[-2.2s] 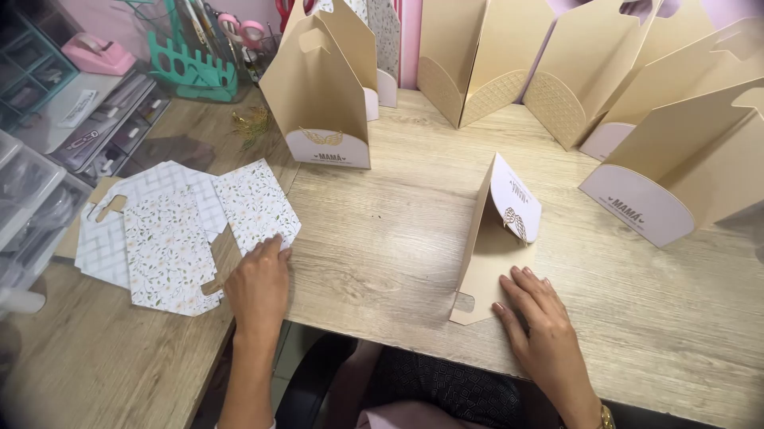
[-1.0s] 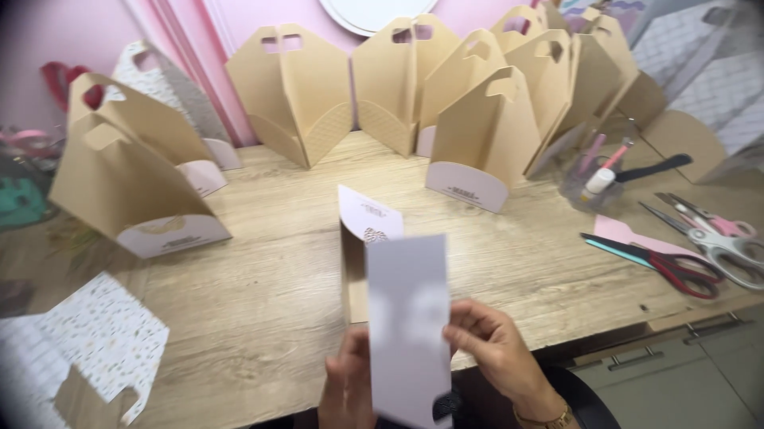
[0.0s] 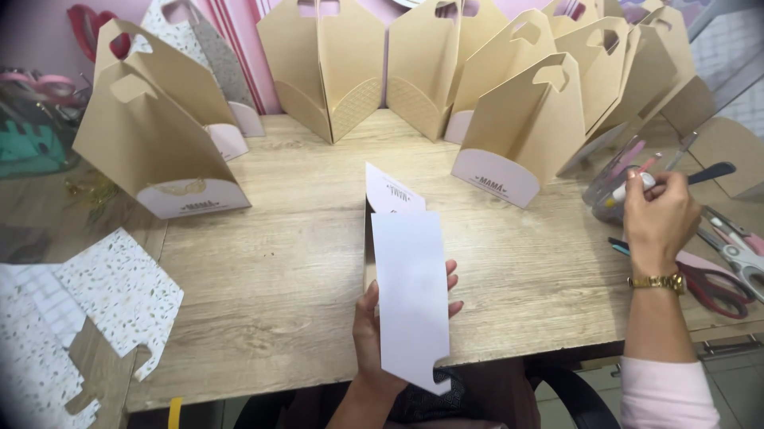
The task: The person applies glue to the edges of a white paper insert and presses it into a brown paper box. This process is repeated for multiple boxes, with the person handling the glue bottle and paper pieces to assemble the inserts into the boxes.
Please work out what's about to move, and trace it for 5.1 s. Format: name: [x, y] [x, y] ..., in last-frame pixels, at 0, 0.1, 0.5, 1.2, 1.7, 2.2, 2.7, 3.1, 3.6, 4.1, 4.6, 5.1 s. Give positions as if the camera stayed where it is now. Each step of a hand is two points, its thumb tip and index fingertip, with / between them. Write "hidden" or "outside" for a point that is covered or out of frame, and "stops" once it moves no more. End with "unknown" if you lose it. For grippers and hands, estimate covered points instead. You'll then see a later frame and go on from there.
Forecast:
white-backed floral paper insert: [411, 298] [409, 297] [412, 296] [392, 276] [389, 273] [387, 272] [386, 270] [388, 272] [400, 272] [406, 275] [417, 287] [423, 301]
white glue bottle with yellow tip: [630, 187] [640, 181] [652, 176] [469, 354] [465, 358] [476, 362] [481, 363] [471, 370] [455, 366] [436, 363] [435, 329] [435, 289]
left hand: [374, 285]/[429, 252] [372, 288]/[426, 254] [377, 291]/[421, 251] [353, 273]/[402, 233] [352, 275]/[398, 232] [349, 274]/[398, 230] [349, 272]/[397, 229] [351, 272]/[398, 229] [367, 276]/[406, 234] [373, 279]/[421, 242] [380, 286]/[441, 255] [388, 289]/[431, 282]
right hand: [634, 174]/[649, 185] [634, 174]/[651, 178] [644, 173]/[657, 174] [472, 359]/[481, 345] [465, 360]/[475, 354] [478, 363]/[488, 360] [482, 362]/[490, 360] [472, 375]/[480, 363] [457, 371]/[467, 358] [437, 370]/[450, 352] [433, 337]/[442, 316] [434, 294]/[447, 282]

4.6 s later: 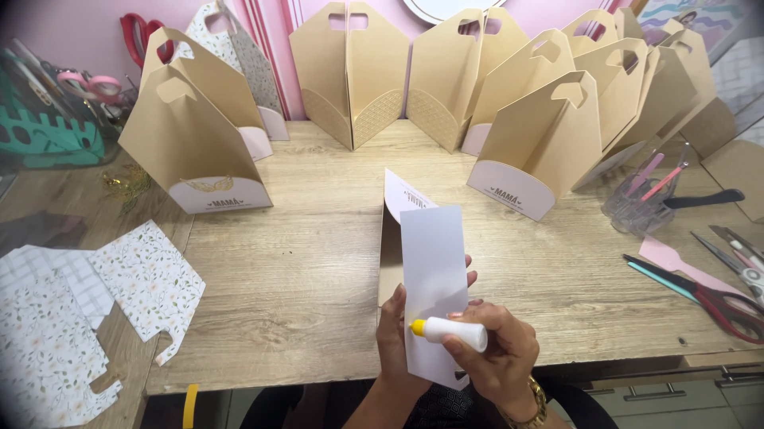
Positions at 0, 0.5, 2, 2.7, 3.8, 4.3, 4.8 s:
white-backed floral paper insert: [434, 290] [438, 306] [432, 303] [422, 295] [408, 282] [407, 281] [419, 284]
white glue bottle with yellow tip: [451, 331] [453, 291] [493, 216] [492, 254] [485, 325] [472, 349] [654, 232]
left hand: [399, 287]/[458, 261] [405, 292]/[447, 288] [401, 297]/[448, 269] [388, 291]/[438, 264] [375, 278]/[418, 242] [374, 277]/[415, 240] [386, 281]/[433, 242]
right hand: [448, 340]/[458, 321] [451, 298]/[464, 287] [486, 214]/[500, 223] [490, 253]/[500, 262] [482, 327]/[489, 331] [470, 354]/[480, 351] [648, 231]/[664, 233]

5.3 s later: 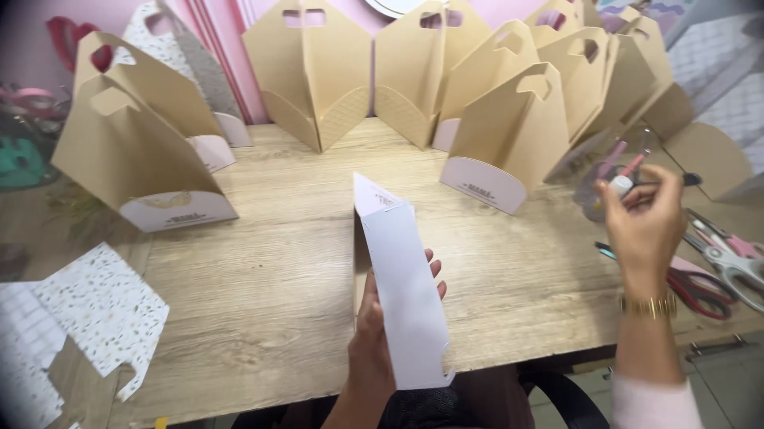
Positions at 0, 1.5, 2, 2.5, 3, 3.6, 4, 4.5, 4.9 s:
white-backed floral paper insert: [408, 296] [434, 310] [424, 294] [413, 285] [393, 272] [387, 265] [384, 267] [384, 263] [390, 270]
brown paper box with pink MAMÁ label: [366, 207] [363, 242] [355, 245] [358, 247] [354, 248] [361, 247] stops
left hand: [376, 305]/[400, 250] [371, 328]/[354, 286] [379, 332]/[355, 292] [381, 337]/[356, 295] [382, 333]/[354, 289] [380, 336]/[355, 289] [383, 332]/[355, 289] [381, 333]/[356, 289] [374, 327]/[347, 289]
right hand: [600, 186]/[641, 171] [460, 336]/[474, 293] [446, 320]/[458, 281] [435, 308]/[452, 270] [408, 289]/[435, 248] [395, 272]/[424, 232] [395, 282]/[421, 239] [388, 271]/[418, 229] [427, 270]/[453, 228]

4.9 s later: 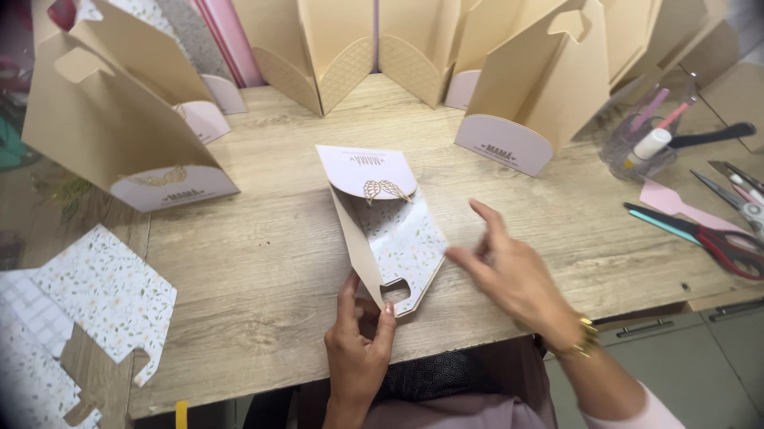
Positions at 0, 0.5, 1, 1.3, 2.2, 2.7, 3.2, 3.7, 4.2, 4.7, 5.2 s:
white-backed floral paper insert: [403, 248] [391, 250] [388, 246] [385, 243] [379, 242] stops
brown paper box with pink MAMÁ label: [377, 222] [377, 216] [374, 206] [373, 203] [378, 211] stops
left hand: [389, 308]/[358, 270] [367, 314]/[357, 282] [354, 309]/[359, 293] [374, 310]/[362, 297] [397, 338]/[370, 311] [412, 359]/[367, 310] [404, 348]/[366, 311] [397, 338]/[366, 310] [395, 343]/[369, 311] [440, 355]/[395, 306] [447, 355]/[395, 309]
right hand: [444, 248]/[470, 201] [443, 287]/[420, 272] [441, 282]/[416, 275] [444, 277]/[416, 274] [429, 303]/[421, 275] [431, 314]/[416, 278] [426, 311]/[419, 278] [423, 305]/[417, 276] [424, 304]/[417, 276] [419, 319]/[406, 289] [396, 308]/[377, 278]

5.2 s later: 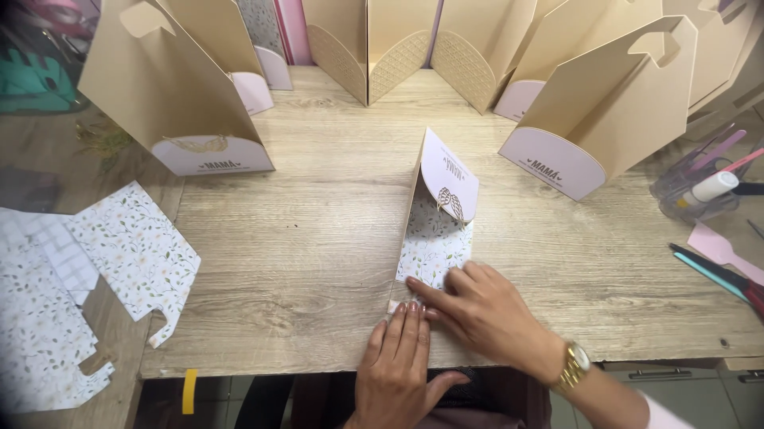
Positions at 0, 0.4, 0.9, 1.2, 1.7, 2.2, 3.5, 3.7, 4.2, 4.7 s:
white-backed floral paper insert: [433, 249] [433, 249] [433, 249] [433, 249] [433, 249] [438, 248] [408, 229] stops
brown paper box with pink MAMÁ label: [434, 219] [434, 219] [434, 219] [434, 219] [434, 219] [441, 218] [445, 196] stops
left hand: [473, 373]/[424, 315] [469, 372]/[425, 315] [477, 343]/[418, 285] [484, 349]/[423, 286] [481, 347]/[422, 285] [440, 318]/[427, 286] [431, 258]/[472, 238] [466, 235]/[461, 218] [472, 217]/[464, 220] [473, 207]/[453, 219]
right hand: [426, 315]/[411, 281] [422, 307]/[404, 277] [425, 295]/[406, 272] [418, 272]/[404, 251] [412, 214]/[426, 232] [456, 311]/[453, 277] [452, 311]/[447, 277] stops

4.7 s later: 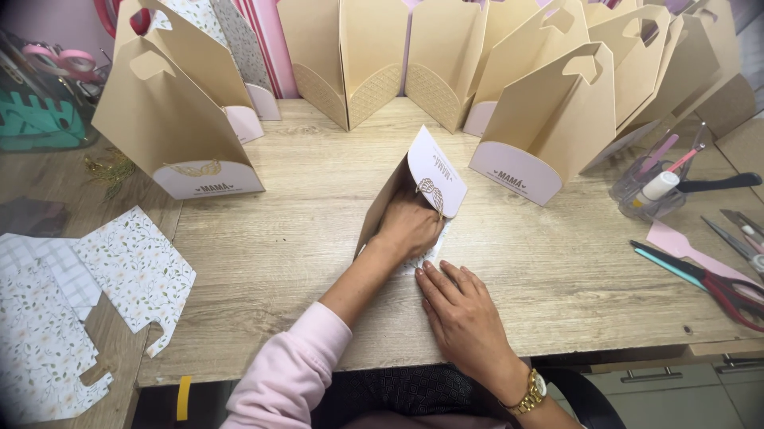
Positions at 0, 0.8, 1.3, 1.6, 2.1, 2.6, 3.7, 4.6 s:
white-backed floral paper insert: [424, 256] [424, 256] [424, 256] [424, 256] [424, 256] [405, 231] [407, 243] [392, 238]
brown paper box with pink MAMÁ label: [415, 199] [415, 199] [415, 199] [415, 199] [415, 199] [409, 203] [421, 215] [418, 212]
left hand: [446, 213]/[430, 225] [446, 207]/[441, 203] [442, 205]/[446, 198] [434, 218]/[429, 226] [388, 286]/[417, 237] [414, 327]/[387, 287] [415, 327]/[388, 284] [410, 322]/[388, 289]
right hand: [426, 303]/[418, 272] [423, 289]/[417, 263] [425, 286]/[417, 262] [426, 286]/[418, 264] [424, 288]/[418, 260] [410, 296]/[400, 273] [421, 327]/[404, 300] [384, 285]/[379, 256]

